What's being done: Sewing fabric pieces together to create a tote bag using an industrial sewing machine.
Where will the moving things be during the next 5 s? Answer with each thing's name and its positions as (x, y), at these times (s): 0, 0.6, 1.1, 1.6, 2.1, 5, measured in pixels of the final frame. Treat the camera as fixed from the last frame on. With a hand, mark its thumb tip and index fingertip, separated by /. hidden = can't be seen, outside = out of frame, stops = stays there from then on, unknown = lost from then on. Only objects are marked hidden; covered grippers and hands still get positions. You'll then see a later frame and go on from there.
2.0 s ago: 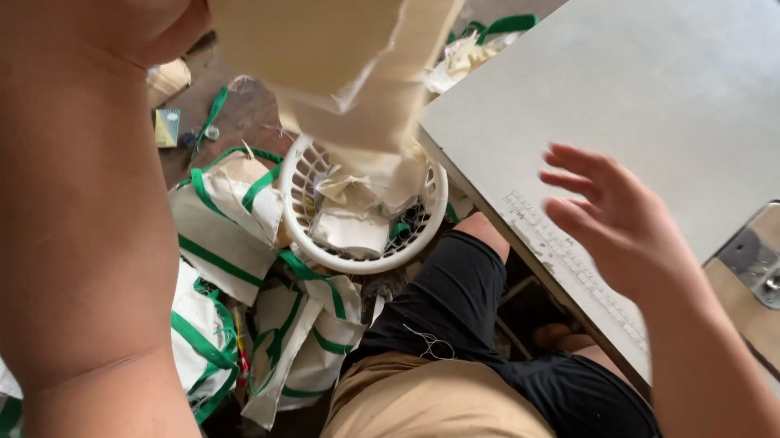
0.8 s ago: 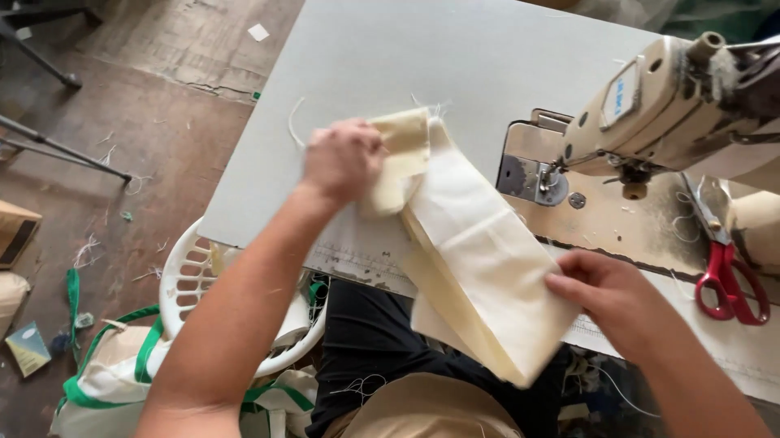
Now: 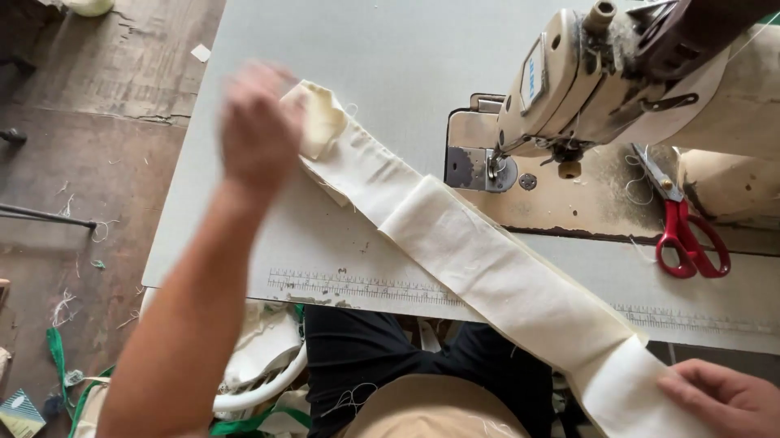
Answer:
long cream fabric strip: (487, 268) (417, 258) (412, 289) (400, 267) (426, 269) (472, 311)
left hand: (297, 93)/(271, 82) (376, 218)/(360, 166) (421, 232)/(404, 172) (429, 165)/(400, 151) (480, 172)/(479, 171) unknown
right hand: (667, 372)/(661, 385) (507, 332)/(506, 327) (423, 329)/(424, 288) (439, 309)/(437, 270) (465, 321)/(469, 293) (343, 377)/(303, 346)

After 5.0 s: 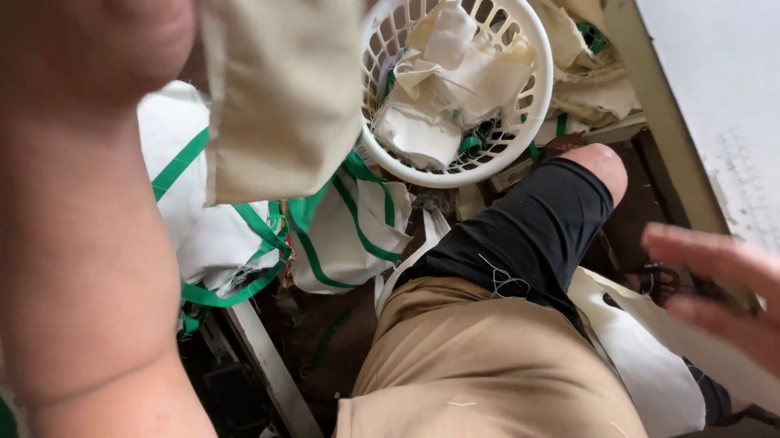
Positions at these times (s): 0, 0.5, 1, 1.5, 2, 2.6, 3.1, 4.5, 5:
long cream fabric strip: (634, 359) (634, 359) (634, 359) (634, 359) (634, 359) (634, 359) (634, 359) outside outside
right hand: (671, 310)/(649, 239) outside outside outside outside (771, 401)/(737, 363) (721, 379)/(696, 355) outside outside

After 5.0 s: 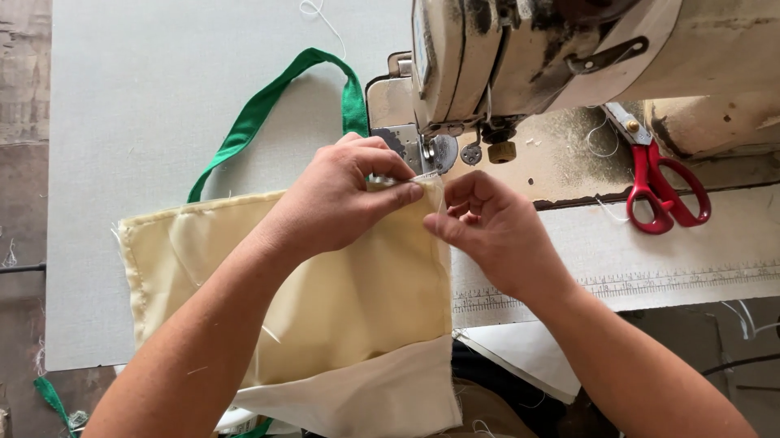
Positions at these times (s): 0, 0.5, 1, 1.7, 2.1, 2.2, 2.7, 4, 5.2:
long cream fabric strip: (518, 350) (516, 353) (518, 351) (525, 352) (525, 346) (526, 343) (522, 355) (532, 332) (524, 355)
cream and white bag panel with green handle: (305, 304) (301, 304) (303, 303) (309, 299) (313, 293) (313, 293) (295, 272) (308, 276) (285, 270)
left hand: (424, 189)/(414, 195) (418, 189)/(417, 195) (417, 184)/(417, 192) (419, 170)/(425, 176) (407, 165)/(419, 172) (399, 168)/(413, 168) (378, 133)/(378, 106) (391, 163)/(403, 156) (414, 191)/(412, 166)
right hand: (430, 216)/(444, 206) (429, 216)/(430, 223) (431, 215)/(437, 224) (435, 222)/(437, 189) (429, 215)/(431, 180) (428, 218)/(426, 183) (397, 258)/(416, 288) (430, 218)/(432, 190) unknown

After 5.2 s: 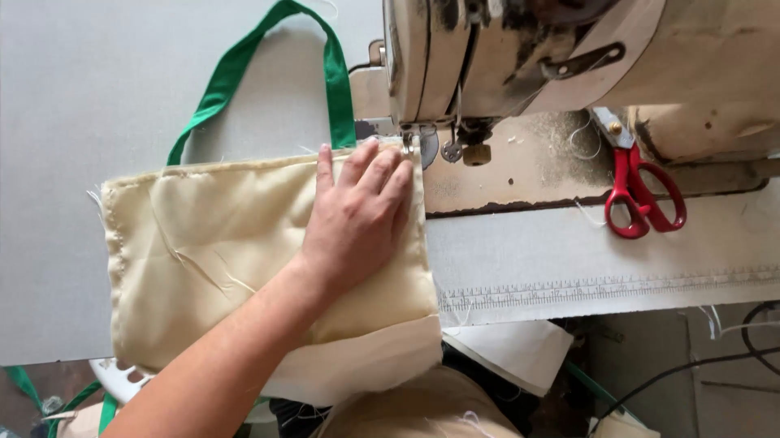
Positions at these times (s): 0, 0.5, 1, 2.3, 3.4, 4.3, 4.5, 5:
long cream fabric strip: (512, 350) (512, 350) (512, 350) (450, 362) (456, 354) stops
cream and white bag panel with green handle: (268, 268) (262, 269) (260, 264) (267, 265) (269, 276) (263, 252) (261, 256) (256, 270)
left hand: (404, 189)/(404, 163) (406, 202)/(414, 173) (409, 198)/(411, 176) (354, 322)/(337, 243) (409, 223)/(409, 181) (421, 259)/(407, 195) (420, 399)/(434, 336) (384, 398)/(401, 363)

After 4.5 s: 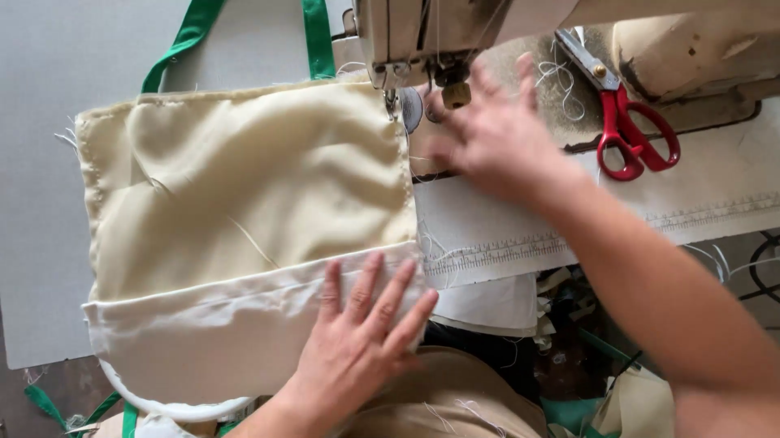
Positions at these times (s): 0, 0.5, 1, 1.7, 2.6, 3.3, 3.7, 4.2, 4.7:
cream and white bag panel with green handle: (253, 237) (246, 244) (255, 241) (257, 221) (290, 200) (263, 185) (248, 183) (248, 183) (245, 190)
red-handled scissors: (615, 106) (615, 106) (615, 106) (615, 106) (623, 110) (614, 219) (374, 180) (650, 256) (618, 84)
tuft of white thread: hidden hidden hidden hidden hidden outside (189, 80) outside (34, 280)
left hand: (424, 357)/(429, 289) (381, 346)/(395, 310) (388, 175)/(390, 144) (396, 174)/(383, 125) (375, 11)/outside outside (210, 137)/(196, 90) (188, 238)/(132, 204) (343, 279)/(358, 258)
right hand: (435, 137)/(439, 81) (427, 250)/(434, 213) (412, 271)/(400, 270) (425, 251)/(411, 241) (607, 147)/(619, 112) (632, 273)/(622, 282) (387, 204)/(399, 254) (628, 309)/(659, 305) (588, 106)/(610, 60)

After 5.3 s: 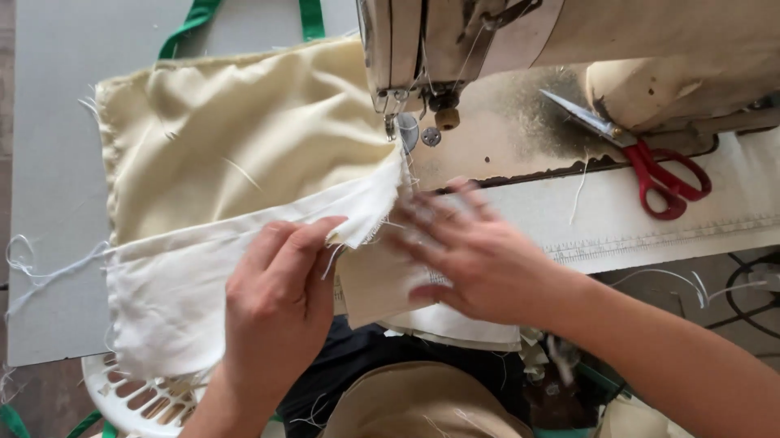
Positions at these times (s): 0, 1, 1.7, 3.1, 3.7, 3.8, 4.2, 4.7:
long cream fabric strip: (384, 286) (432, 324) (461, 303) (377, 263) (391, 267) (395, 265) (386, 272) (399, 273)
cream and white bag panel with green handle: (250, 201) (261, 201) (257, 199) (240, 133) (251, 126) (252, 121) (253, 126) (251, 130)
left hand: (318, 242)/(334, 217) (392, 214)/(391, 201) (406, 234)/(406, 184) (391, 192)/(386, 149) (385, 222)/(386, 224) (383, 225)/(388, 227) (384, 204)/(393, 175) (392, 217)/(402, 193)
right hand: (428, 275)/(426, 229) (420, 272)/(397, 263) (418, 236)/(411, 218) (395, 202)/(392, 140) (418, 273)/(411, 255) (416, 263)/(416, 243) (398, 221)/(394, 220) (411, 261)/(414, 243)

